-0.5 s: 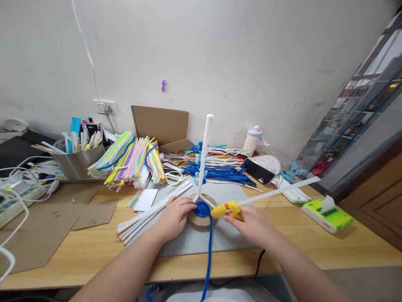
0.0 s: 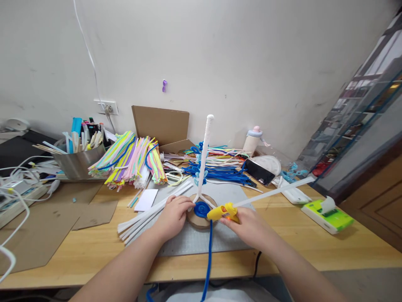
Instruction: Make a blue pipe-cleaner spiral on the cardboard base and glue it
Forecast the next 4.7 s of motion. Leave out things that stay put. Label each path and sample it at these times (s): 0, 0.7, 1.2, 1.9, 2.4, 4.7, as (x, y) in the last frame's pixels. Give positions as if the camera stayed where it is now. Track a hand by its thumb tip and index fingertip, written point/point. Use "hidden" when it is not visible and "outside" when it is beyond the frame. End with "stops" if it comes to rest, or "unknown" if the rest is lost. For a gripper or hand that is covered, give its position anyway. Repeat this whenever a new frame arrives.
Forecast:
yellow hot glue gun: (223, 212) (216, 209) (215, 211) (210, 206) (208, 205) (228, 206)
left hand: (185, 210)/(198, 208) (183, 211)/(197, 208) (184, 211)/(197, 208) (183, 211)/(196, 207) (182, 211)/(196, 206) (276, 292)/(283, 290)
right hand: (222, 218)/(225, 219) (215, 216)/(220, 217) (215, 218)/(218, 220) (209, 213)/(213, 214) (207, 211)/(213, 213) (228, 212)/(224, 211)

